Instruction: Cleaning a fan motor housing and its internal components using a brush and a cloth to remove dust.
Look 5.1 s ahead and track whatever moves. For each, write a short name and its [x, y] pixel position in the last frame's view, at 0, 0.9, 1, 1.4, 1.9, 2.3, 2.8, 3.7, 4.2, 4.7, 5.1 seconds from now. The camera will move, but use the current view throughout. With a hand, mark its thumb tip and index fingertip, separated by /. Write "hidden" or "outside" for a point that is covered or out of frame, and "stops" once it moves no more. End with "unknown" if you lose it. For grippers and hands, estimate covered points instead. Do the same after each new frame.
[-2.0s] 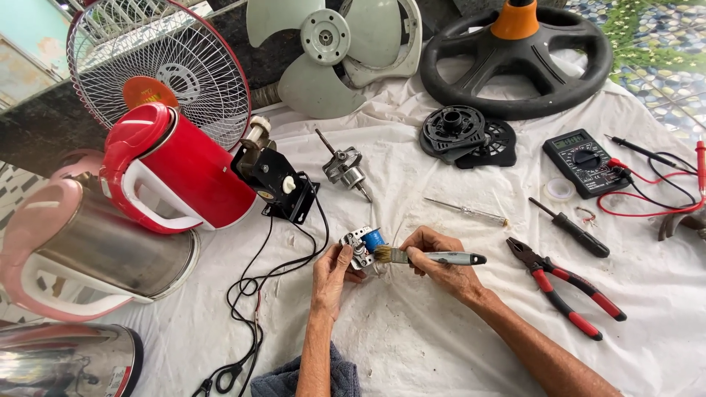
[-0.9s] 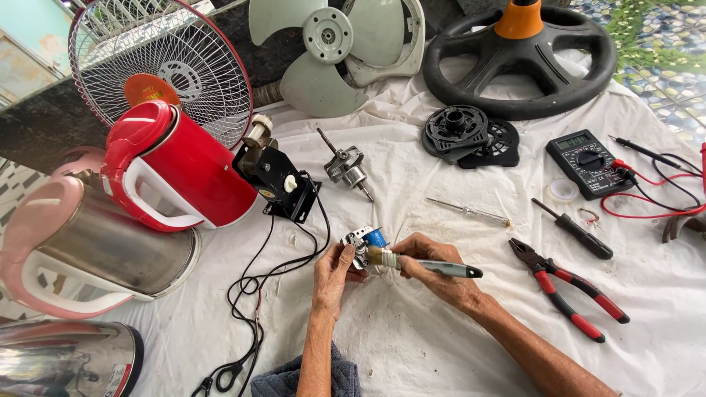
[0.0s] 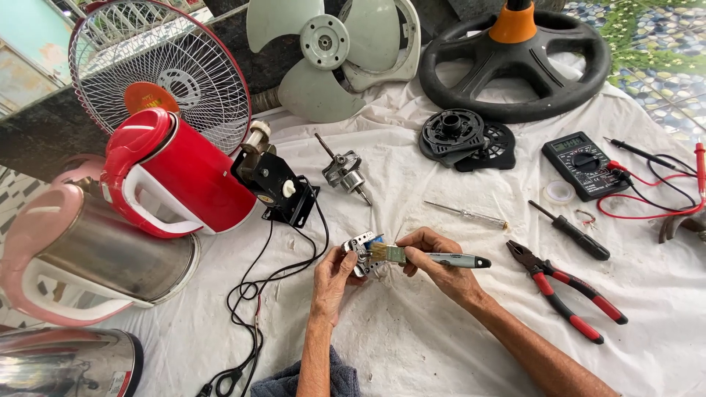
small metal motor with blue coil: [365, 253] [373, 260] [374, 258] [376, 261] [377, 263] [379, 260] [381, 265] [384, 267] [382, 265] [372, 250] [360, 248]
paintbrush with grey and black handle: [428, 258] [430, 263] [430, 262] [437, 254] [442, 253] [445, 249] [446, 248] [446, 245] [427, 250] [428, 251] [415, 260]
left hand: [355, 251]/[358, 254] [371, 264]/[366, 255] [371, 265]/[366, 256] [374, 270]/[367, 258] [377, 275]/[370, 259] [379, 278]/[371, 259] [382, 282]/[375, 261] [386, 286]/[377, 262] [386, 286]/[376, 259] [376, 269]/[364, 246] [367, 262]/[353, 242]
right hand: [407, 248]/[401, 242] [410, 251]/[403, 245] [407, 255]/[399, 248] [419, 244]/[413, 238] [421, 240]/[414, 236] [424, 239]/[417, 237] [424, 237]/[416, 236] [425, 234]/[418, 232] [410, 243]/[411, 224] [410, 244]/[411, 224] [408, 252]/[399, 235]

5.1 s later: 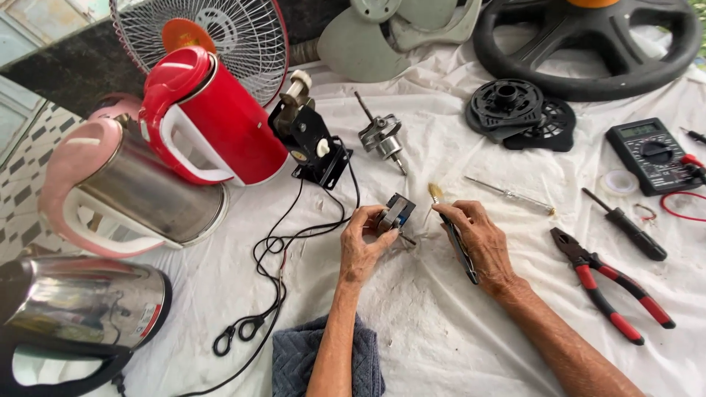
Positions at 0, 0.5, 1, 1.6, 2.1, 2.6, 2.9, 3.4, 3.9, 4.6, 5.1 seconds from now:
small metal motor with blue coil: [395, 214] [398, 217] [402, 217] [401, 222] [406, 222] [417, 231] [413, 226] [387, 209] [413, 227] stops
paintbrush with grey and black handle: [452, 233] [444, 243] [446, 239] [450, 230] [452, 217] [464, 203] [465, 203] [462, 203] [468, 214] [459, 215] [459, 217]
left hand: [401, 228]/[388, 207] [403, 240]/[394, 216] [413, 249]/[395, 220] [408, 237]/[391, 215] [412, 242]/[388, 208] [420, 254]/[397, 217] [416, 245]/[391, 217] [397, 234]/[370, 212] [417, 250]/[404, 211] [424, 262]/[398, 213] [413, 244]/[397, 217]
right hand: [446, 224]/[439, 205] [453, 230]/[433, 222] [429, 240]/[436, 216] [453, 230]/[448, 198] [456, 220]/[454, 200] [470, 209]/[461, 194] [469, 210]/[461, 194] [467, 210]/[458, 196] [471, 215]/[454, 194] [466, 213]/[451, 197] [464, 216]/[449, 200]

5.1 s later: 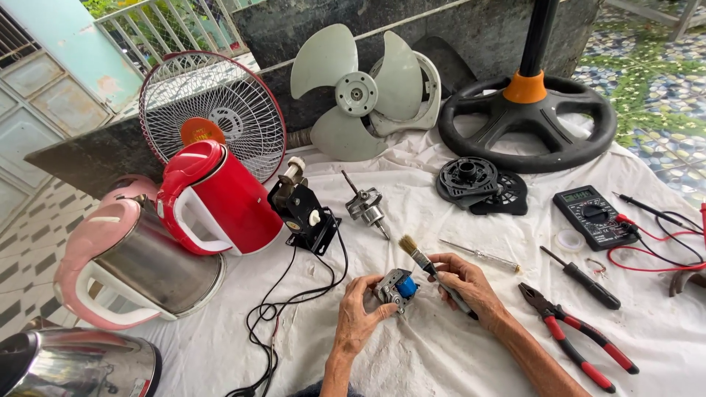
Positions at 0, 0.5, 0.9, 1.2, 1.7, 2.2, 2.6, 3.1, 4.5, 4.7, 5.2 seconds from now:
paintbrush with grey and black handle: [437, 276] [436, 276] [434, 275] [435, 275] [434, 276] [433, 276] [433, 278] [430, 279] [442, 258] [442, 259] [452, 258]
left hand: [398, 303]/[382, 278] [406, 309]/[379, 293] [403, 306]/[386, 282] [397, 303]/[380, 276] [394, 305]/[385, 274] [388, 298]/[373, 267] [388, 302]/[381, 269] [389, 302]/[371, 269] [388, 303]/[374, 281] stops
right hand: [440, 274]/[427, 260] [438, 273]/[426, 260] [438, 274]/[425, 261] [438, 274]/[426, 261] [435, 274]/[425, 262] [434, 276]/[424, 263] [435, 279]/[421, 263] [435, 283]/[419, 270] [469, 246]/[462, 245] [466, 248]/[457, 247] [475, 244]/[467, 250]

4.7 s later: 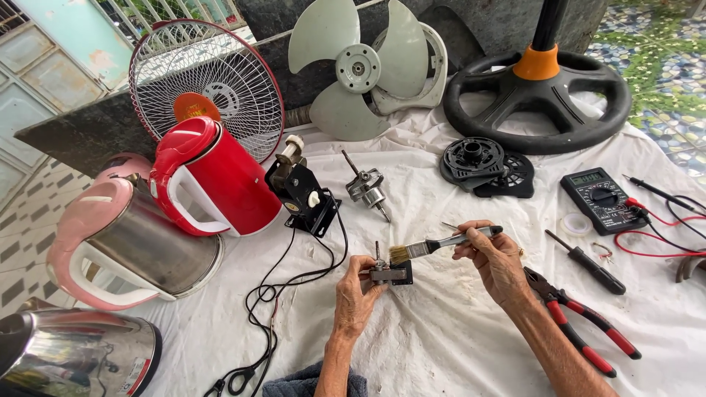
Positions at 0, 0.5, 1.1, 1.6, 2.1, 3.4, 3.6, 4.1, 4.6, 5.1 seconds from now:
left hand: [388, 288]/[375, 265] [389, 288]/[376, 266] [391, 285]/[375, 263] [388, 282]/[374, 256] [387, 278]/[374, 248] [382, 270]/[369, 265] [382, 270]/[369, 264] [386, 274]/[369, 261] [387, 287]/[364, 246] [386, 286]/[373, 249]
right hand: [470, 232]/[460, 230] [479, 227]/[471, 233] [478, 227]/[469, 232] [481, 226]/[473, 229] [479, 227]/[472, 231] [467, 236]/[460, 235] [465, 236]/[456, 238] [462, 240]/[453, 236] [473, 231]/[463, 236] [458, 241]/[448, 244]

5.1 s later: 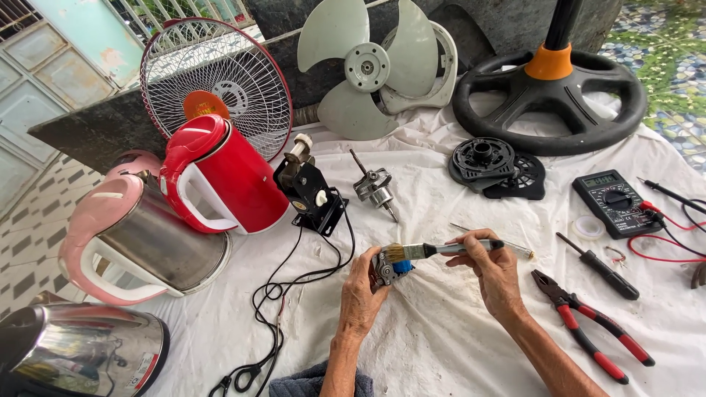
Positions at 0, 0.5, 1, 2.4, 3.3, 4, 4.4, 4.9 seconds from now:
paintbrush with grey and black handle: [442, 249] [439, 253] [444, 245] [432, 267] [431, 262] [438, 254] [438, 244] [428, 260]
right hand: [467, 242]/[456, 245] [466, 242]/[456, 247] [446, 259]/[441, 249] [428, 276]/[420, 271] [426, 275]/[422, 266] [436, 265]/[429, 254] [438, 267]/[429, 252] [427, 269]/[422, 262]

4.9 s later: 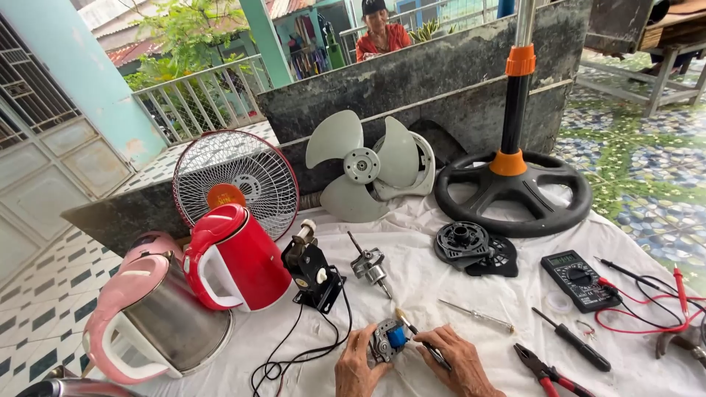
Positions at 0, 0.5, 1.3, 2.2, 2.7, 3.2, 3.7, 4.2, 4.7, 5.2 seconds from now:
paintbrush with grey and black handle: [421, 337] [429, 330] [434, 328] [431, 343] [434, 341] [439, 338] [424, 336] [409, 339] [429, 340] [441, 337]
left hand: [390, 368]/[376, 325] [397, 364]/[376, 323] [389, 356]/[369, 327] [402, 359]/[377, 330] [403, 359]/[379, 329] [402, 360]/[380, 329] [402, 364]/[378, 329] [402, 367]/[379, 334] [401, 362]/[379, 329] [400, 358]/[377, 325]
right hand: [420, 347]/[416, 339] [429, 337]/[423, 333] [432, 332]/[426, 327] [433, 336]/[426, 345] [432, 332]/[427, 343] [441, 329]/[433, 335] [420, 330]/[414, 337] [404, 338]/[407, 351] [431, 328]/[428, 342] [441, 327]/[438, 341]

